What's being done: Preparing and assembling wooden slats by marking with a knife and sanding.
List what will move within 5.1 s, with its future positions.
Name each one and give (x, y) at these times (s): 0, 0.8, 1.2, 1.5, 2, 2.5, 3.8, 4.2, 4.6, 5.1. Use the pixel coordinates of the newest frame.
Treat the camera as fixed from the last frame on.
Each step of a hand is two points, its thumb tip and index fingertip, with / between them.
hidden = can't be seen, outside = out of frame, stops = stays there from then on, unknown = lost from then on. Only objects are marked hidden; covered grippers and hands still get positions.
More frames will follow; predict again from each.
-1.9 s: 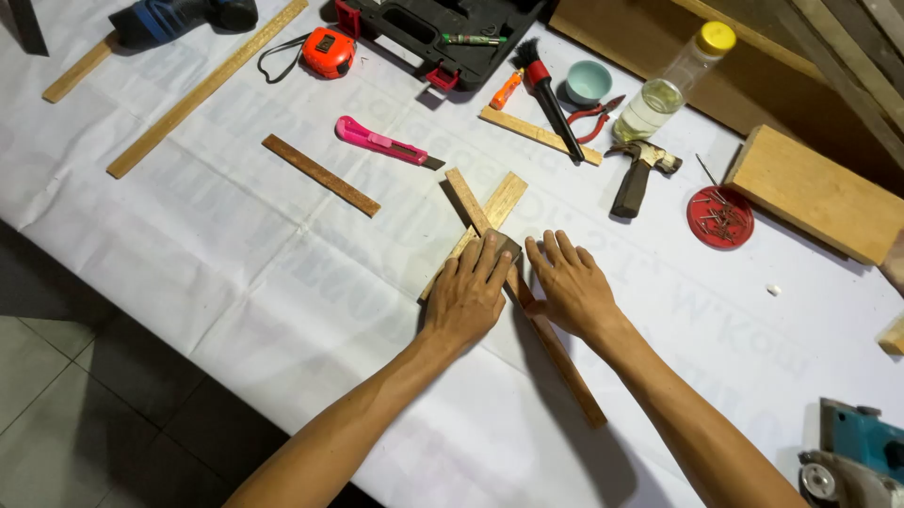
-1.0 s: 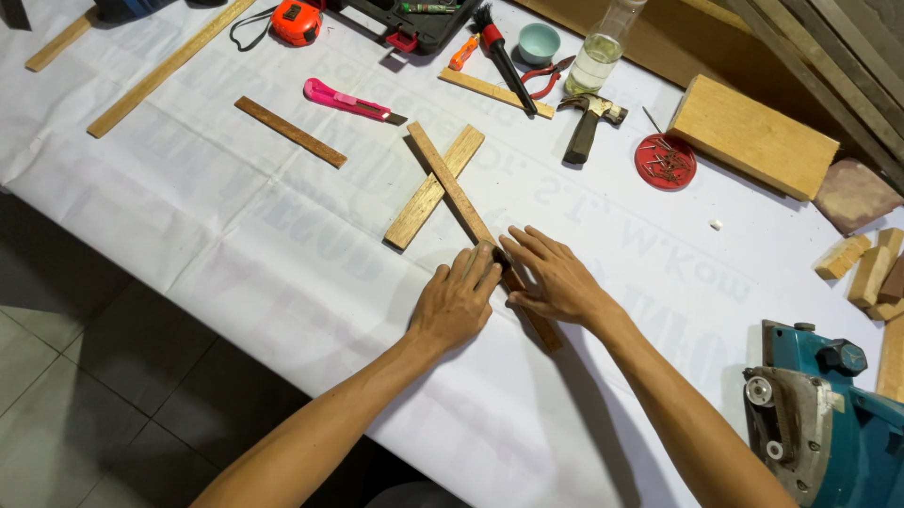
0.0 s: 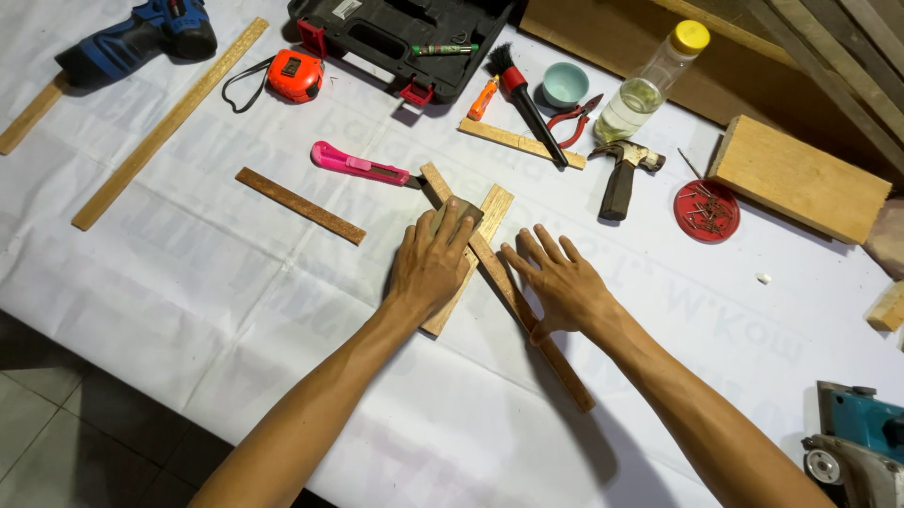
long light wooden slat: (506, 286) (529, 314) (529, 314) (529, 314) (529, 314) (518, 298) (429, 241) (304, 187) (281, 184) (251, 165)
brown sandpaper block: (459, 214) (609, 338) (673, 386) (669, 385) (667, 401) stops
left hand: (463, 259)/(467, 217) (618, 405)/(613, 379) (683, 450)/(684, 433) (677, 454)/(681, 430) (548, 396)/(559, 370) (486, 280)/(499, 261) (405, 253)/(403, 250) (309, 212)/(307, 210) (308, 215)/(295, 217) (311, 223)/(291, 220)
right hand: (533, 353)/(504, 248) (668, 394)/(660, 354) (730, 460)/(726, 420) (722, 461)/(724, 425) (607, 400)/(601, 367) (536, 317)/(540, 288) (461, 232)/(463, 230) (348, 178)/(330, 155) (299, 148)/(321, 99) (249, 156)/(268, 97)

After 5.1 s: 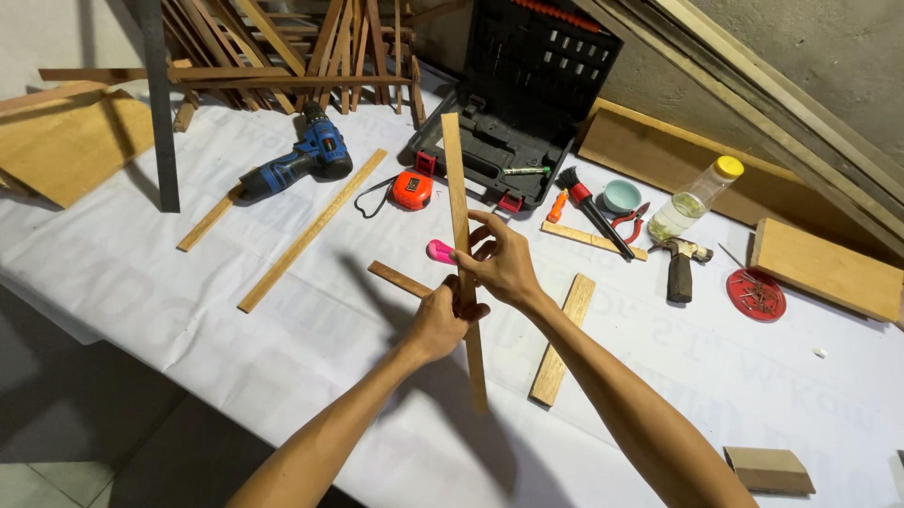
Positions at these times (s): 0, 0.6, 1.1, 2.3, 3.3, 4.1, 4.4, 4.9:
long light wooden slat: (463, 261) (555, 272) (676, 362) (680, 388) (643, 358) (676, 378) (676, 382) (672, 370)
pink utility knife: (452, 255) (452, 255) (452, 255) (452, 255) (479, 267) (524, 319) (523, 327) (542, 332)
left hand: (485, 307)/(464, 304) (517, 271)/(528, 253) (605, 331)/(612, 332) (510, 345)/(518, 313) (473, 267)/(473, 254) (533, 325)/(524, 318) (528, 328)/(527, 325) (537, 345)/(542, 301)
right hand: (454, 254)/(467, 212) (562, 296)/(553, 260) (665, 369)/(649, 338) (560, 334)/(553, 304) (501, 273)/(492, 255) (570, 340)/(579, 320) (564, 323)/(565, 316) (565, 316)/(571, 309)

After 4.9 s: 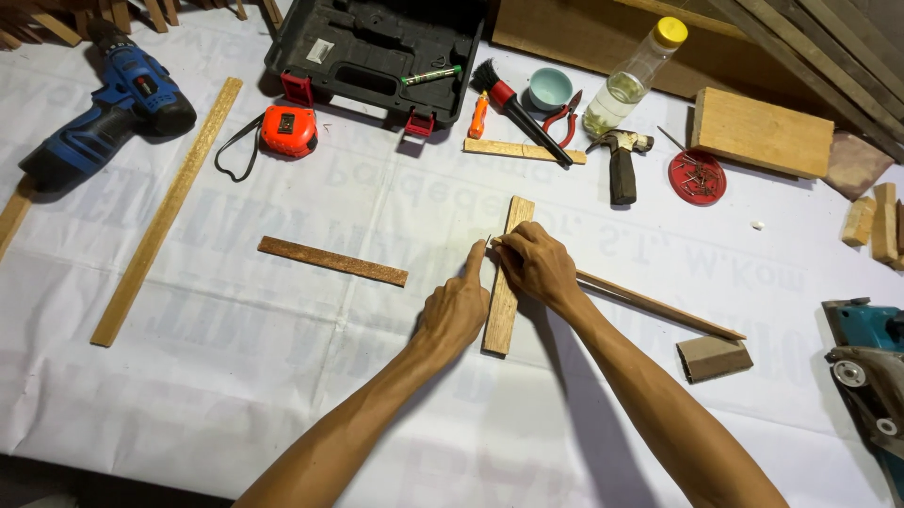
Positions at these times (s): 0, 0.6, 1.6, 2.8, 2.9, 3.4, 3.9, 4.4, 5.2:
pink utility knife: (476, 268) (484, 248) (446, 264) (433, 253) (435, 249) (434, 249) (434, 256) (437, 256) (435, 266)
left hand: (472, 293)/(470, 239) (488, 271)/(482, 231) (473, 269)/(477, 241) (476, 269)/(455, 257) (477, 256)/(458, 247) (479, 265)/(454, 257) (480, 270)/(458, 259) (480, 261)/(458, 254) (476, 246)/(453, 251)
right hand: (498, 250)/(503, 240) (500, 250)/(503, 238) (500, 258)/(504, 246) (492, 267)/(508, 255) (490, 262)/(509, 255) (490, 263)/(509, 255) (490, 266)/(509, 255) (492, 259)/(511, 256) (498, 262)/(507, 252)

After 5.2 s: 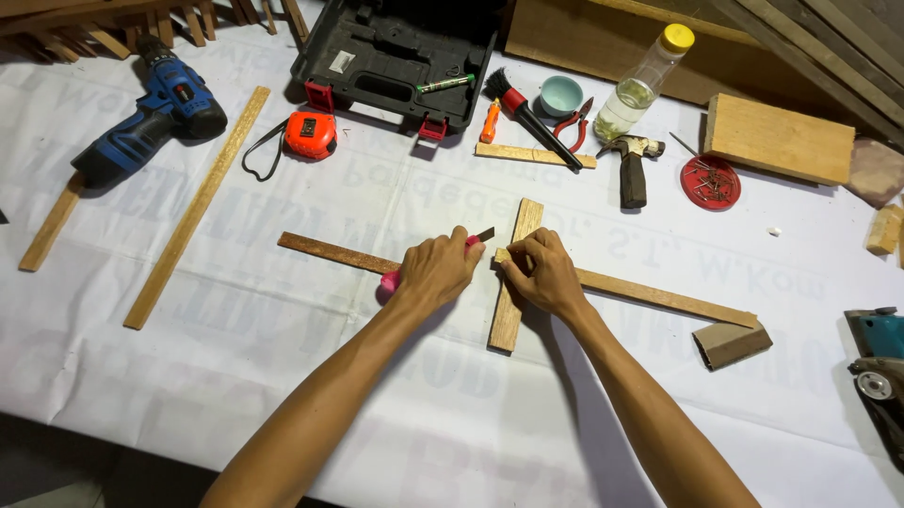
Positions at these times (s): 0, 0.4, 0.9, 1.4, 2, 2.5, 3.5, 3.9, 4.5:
pink utility knife: (436, 261) (482, 284) (489, 280) (488, 281) (487, 279) (450, 286) (490, 282) (485, 290) (476, 290)
left hand: (482, 245)/(461, 251) (502, 284)/(482, 284) (505, 280)/(489, 249) (505, 281)/(490, 253) (505, 280)/(484, 249) (483, 262)/(475, 259) (514, 257)/(513, 221) (514, 256)/(515, 227) (509, 263)/(511, 226)
right hand: (504, 263)/(514, 252) (512, 264)/(512, 253) (509, 260)/(511, 255) (510, 261)/(511, 257) (509, 262)/(510, 257) (511, 278)/(512, 263) (529, 231)/(524, 229) (527, 235)/(523, 232) (522, 242)/(519, 232)

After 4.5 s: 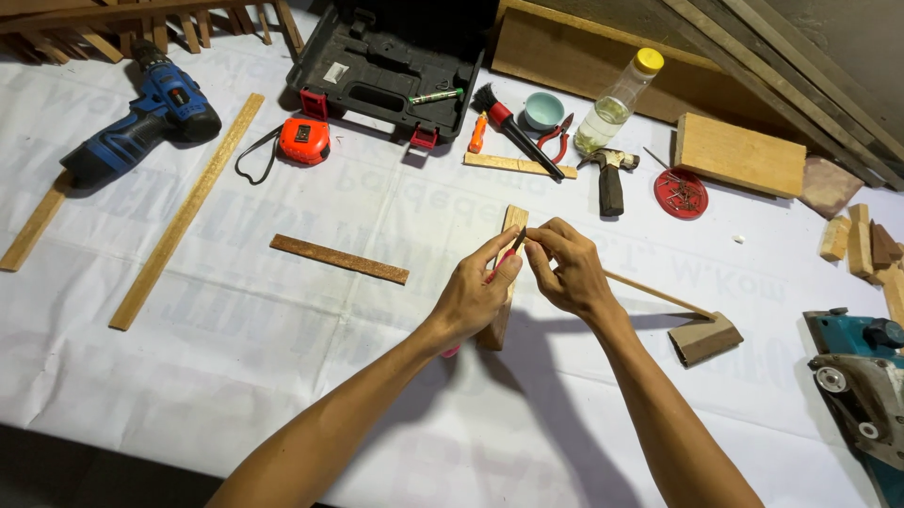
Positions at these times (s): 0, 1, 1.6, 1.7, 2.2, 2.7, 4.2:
long light wooden slat: (621, 279) (611, 284) (595, 286) (605, 283) stops
brown sandpaper block: (705, 339) (705, 339) (705, 339) (705, 339) (705, 339) (705, 339) (752, 338)
pink utility knife: (487, 286) (439, 271) (415, 274) (413, 257) (423, 179) (425, 176) (430, 181)
left hand: (520, 260)/(518, 229) (467, 240)/(445, 221) (452, 278)/(453, 260) (448, 264)/(446, 238) (448, 176)/(450, 164) (442, 183)/(454, 161) (751, 374)/(745, 335)
right hand: (529, 243)/(525, 234) (502, 244)/(504, 248) (483, 288)/(475, 254) (465, 289)/(465, 240) (458, 207)/(476, 167) (451, 204)/(477, 167) (783, 365)/(781, 336)

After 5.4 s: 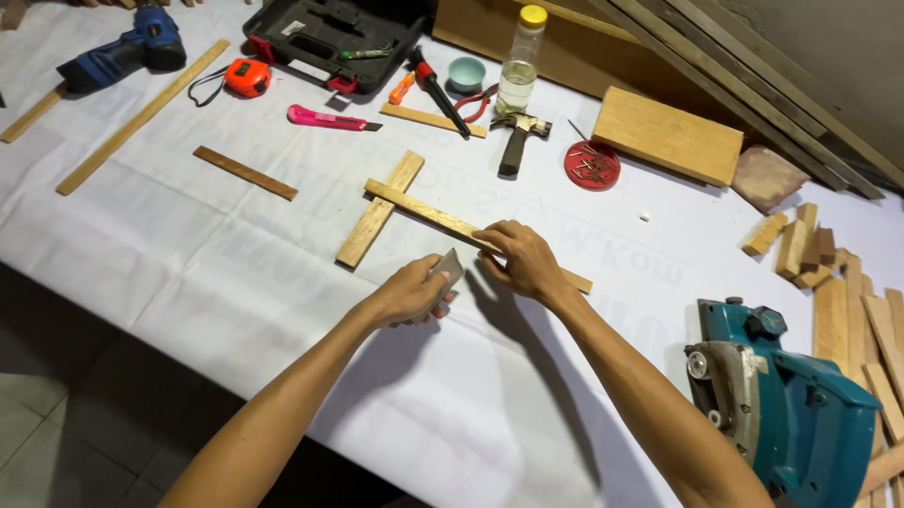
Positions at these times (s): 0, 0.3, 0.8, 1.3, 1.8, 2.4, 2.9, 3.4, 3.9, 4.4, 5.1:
long light wooden slat: (476, 234) (484, 238) (450, 259) (413, 270) (396, 270) (394, 274) (392, 276) (393, 262) (394, 276) (396, 267) (393, 265)
brown sandpaper block: (446, 271) (415, 253) (384, 195) (381, 195) (373, 220) (389, 178) (372, 207) (388, 150) (381, 177) (374, 255) (380, 173)
left hand: (443, 274)/(449, 268) (409, 254)/(417, 254) (369, 186)/(385, 194) (368, 198)/(377, 182) (346, 226)/(360, 191) (376, 188)/(380, 157) (358, 226)/(363, 200) (373, 166)/(381, 141) (369, 192)/(376, 169) (358, 279)/(367, 249) (359, 189)/(370, 165)
right hand: (483, 255)/(477, 237) (467, 241)/(462, 222) (416, 246)/(427, 224) (377, 241)/(395, 224) (362, 237)/(383, 182) (356, 242)/(394, 170) (358, 243)/(375, 206) (367, 210)/(386, 144) (366, 217)/(389, 176) (348, 302)/(381, 255) (357, 215)/(388, 171)

